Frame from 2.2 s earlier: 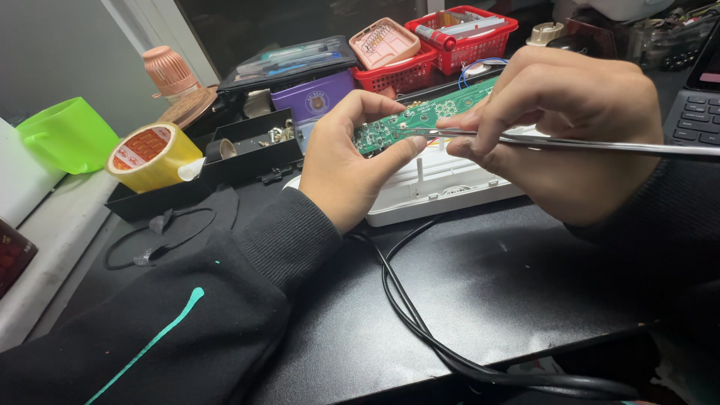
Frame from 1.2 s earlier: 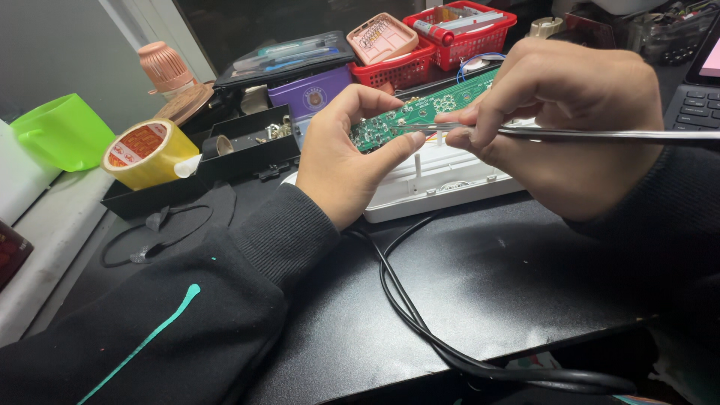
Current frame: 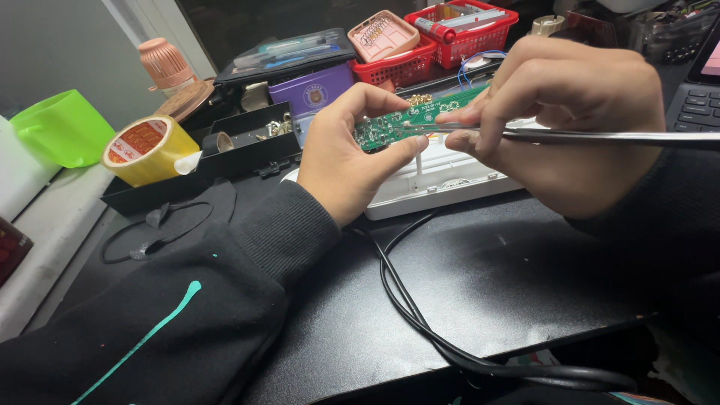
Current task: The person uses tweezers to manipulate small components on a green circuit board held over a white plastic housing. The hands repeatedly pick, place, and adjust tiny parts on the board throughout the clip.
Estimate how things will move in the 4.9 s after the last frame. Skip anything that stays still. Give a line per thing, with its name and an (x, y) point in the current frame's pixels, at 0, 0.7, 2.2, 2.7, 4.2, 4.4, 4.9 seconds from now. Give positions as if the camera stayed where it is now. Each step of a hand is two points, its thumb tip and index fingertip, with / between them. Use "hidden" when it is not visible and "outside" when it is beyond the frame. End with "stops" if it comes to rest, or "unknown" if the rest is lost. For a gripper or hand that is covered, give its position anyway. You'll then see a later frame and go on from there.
long metal tweezers: (566, 136) (549, 183) (545, 201) (545, 201) (548, 195) stops
right hand: (442, 144)/(484, 152) (443, 165)/(464, 181) (452, 176)/(455, 184) (443, 171)/(462, 187) (438, 173)/(465, 189) stops

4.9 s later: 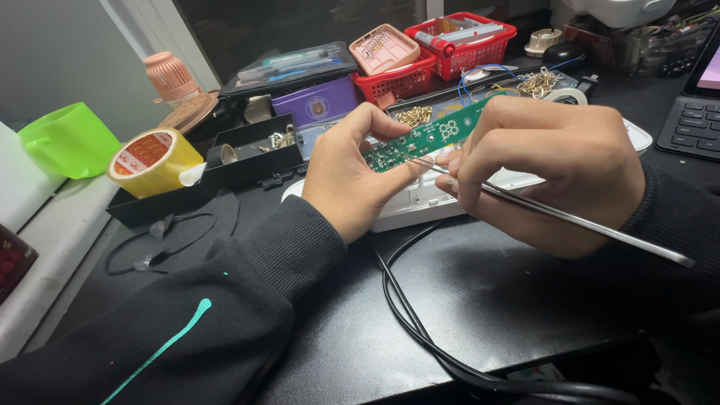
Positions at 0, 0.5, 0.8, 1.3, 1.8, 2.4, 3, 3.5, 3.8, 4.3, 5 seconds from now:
long metal tweezers: (546, 209) (547, 207) (556, 198) (557, 190) (553, 185) (553, 180) (553, 176) (556, 175) (558, 174) (564, 172) (568, 171)
right hand: (441, 184)/(468, 207) (441, 185)/(466, 205) (439, 177)/(469, 200) (437, 169)/(469, 190) (436, 177)/(468, 187) (436, 174)/(466, 185) (439, 175)/(476, 193) (440, 175)/(477, 196) (440, 175)/(477, 198) (447, 173)/(483, 198) (455, 170)/(489, 200)

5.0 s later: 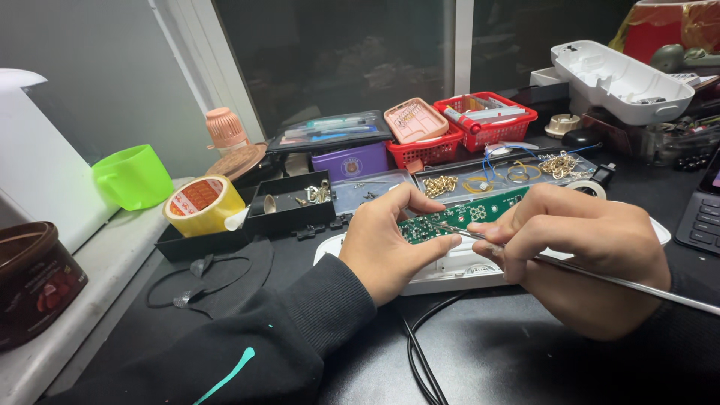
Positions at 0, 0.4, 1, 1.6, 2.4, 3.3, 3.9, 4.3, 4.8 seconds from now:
long metal tweezers: (585, 272) (588, 275) (586, 273) (581, 278) (579, 279) (579, 279) (576, 284) stops
right hand: (482, 255)/(513, 288) (481, 256)/(514, 289) (485, 260)/(511, 288) (474, 256)/(506, 281) (466, 260)/(500, 276) (469, 253)/(504, 276) (464, 258)/(500, 278) (466, 255)/(500, 274) (465, 262)/(496, 278)

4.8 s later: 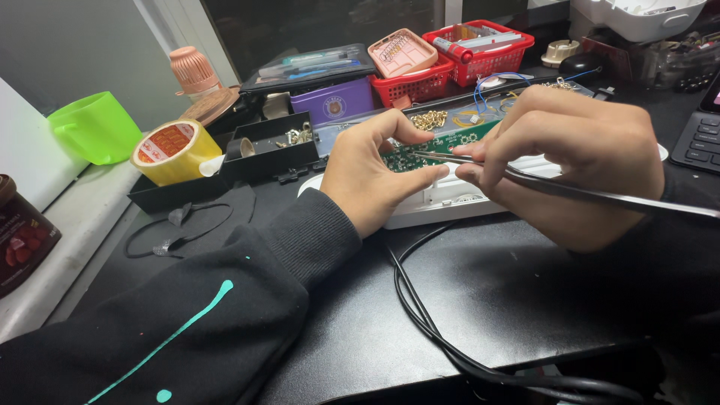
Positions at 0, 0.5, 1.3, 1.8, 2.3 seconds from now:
long metal tweezers: (568, 190) (571, 194) (577, 187) (578, 186) (585, 185)
left hand: (447, 168)/(425, 151) (447, 169)/(426, 152) (450, 159)/(429, 142) (444, 158)/(427, 146) (435, 154)/(437, 150)

